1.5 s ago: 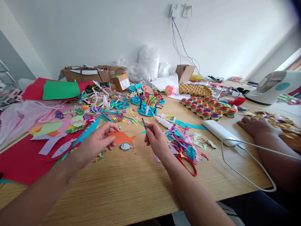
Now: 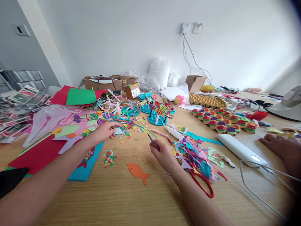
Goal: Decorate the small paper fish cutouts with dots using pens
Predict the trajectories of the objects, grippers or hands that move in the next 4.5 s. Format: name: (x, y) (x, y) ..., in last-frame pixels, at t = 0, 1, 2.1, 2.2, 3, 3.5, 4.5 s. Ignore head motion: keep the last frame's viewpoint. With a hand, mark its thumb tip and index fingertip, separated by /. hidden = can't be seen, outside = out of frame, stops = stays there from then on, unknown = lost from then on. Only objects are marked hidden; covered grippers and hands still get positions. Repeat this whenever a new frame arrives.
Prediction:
orange paper fish: (137, 171) (137, 171) (137, 171) (137, 171) (137, 171) (137, 171) (141, 163)
small pale blue paper fish: (118, 131) (139, 145) (125, 119) stops
clear ballpoint pen with dark grip: (153, 142) (148, 146) (149, 147) (148, 147) (152, 139) (152, 139) (165, 157)
left hand: (120, 128)/(121, 128) (141, 144)/(139, 144) unknown
right hand: (152, 147)/(149, 147) (149, 150)/(146, 152) (150, 150)/(148, 152) (150, 151)/(147, 153) (155, 142)/(152, 148) (154, 143)/(151, 146) (159, 143)/(155, 140)

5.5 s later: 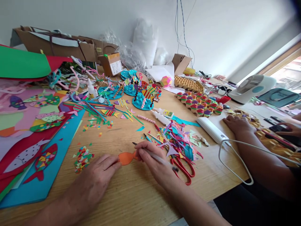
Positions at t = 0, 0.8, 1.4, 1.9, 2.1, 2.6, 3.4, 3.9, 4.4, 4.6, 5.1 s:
clear ballpoint pen with dark grip: (155, 156) (133, 138) (137, 146) stops
blue felt-tip marker: (148, 138) (148, 138) (148, 138) (148, 138) (148, 138) (148, 138) (137, 150) (118, 164) (117, 166) (120, 174) (125, 172)
left hand: (109, 168)/(124, 165) (108, 169)/(125, 165) (107, 171)/(124, 164) (106, 172)/(123, 164) (106, 171)/(122, 164) (104, 173)/(122, 166) (115, 167)/(124, 160) (112, 158)/(114, 164) (109, 156)/(115, 157) (106, 155)/(112, 154) (109, 160)/(107, 157)
right hand: (139, 151)/(134, 151) (137, 148)/(129, 146) (146, 138)/(144, 139) (173, 146)/(172, 148) (173, 144)/(171, 147) (177, 149)/(173, 150) (148, 166)/(142, 164) (129, 176)/(124, 179) (124, 180)/(124, 182) (127, 171)/(122, 180) (104, 174)/(107, 162)

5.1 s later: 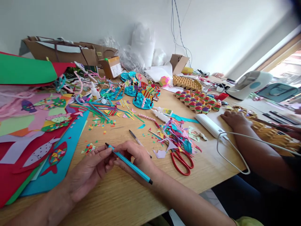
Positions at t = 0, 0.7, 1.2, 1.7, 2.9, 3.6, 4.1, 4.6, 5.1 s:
blue felt-tip marker: (129, 163) (119, 155) (118, 155) (117, 154) (117, 154) (148, 147) (146, 153) (148, 159) (147, 157)
left hand: (115, 152)/(112, 150) (107, 144)/(108, 143) unknown
right hand: (111, 163)/(113, 154) (128, 191)/(120, 163) (139, 173)/(129, 167) (130, 159)/(130, 163) (134, 163)/(131, 159) (134, 141)/(137, 145) (133, 150)/(130, 148) (135, 152)/(131, 152) (133, 151)/(130, 152)

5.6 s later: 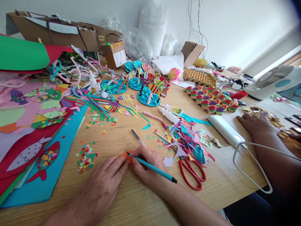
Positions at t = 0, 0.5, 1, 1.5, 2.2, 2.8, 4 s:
blue felt-tip marker: (152, 167) (152, 167) (151, 168) (150, 168) (150, 168) (151, 168) (152, 153)

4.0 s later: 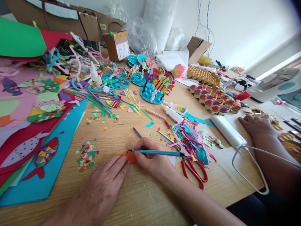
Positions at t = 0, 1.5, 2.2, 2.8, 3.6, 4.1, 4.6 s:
blue felt-tip marker: (156, 153) (153, 159) stops

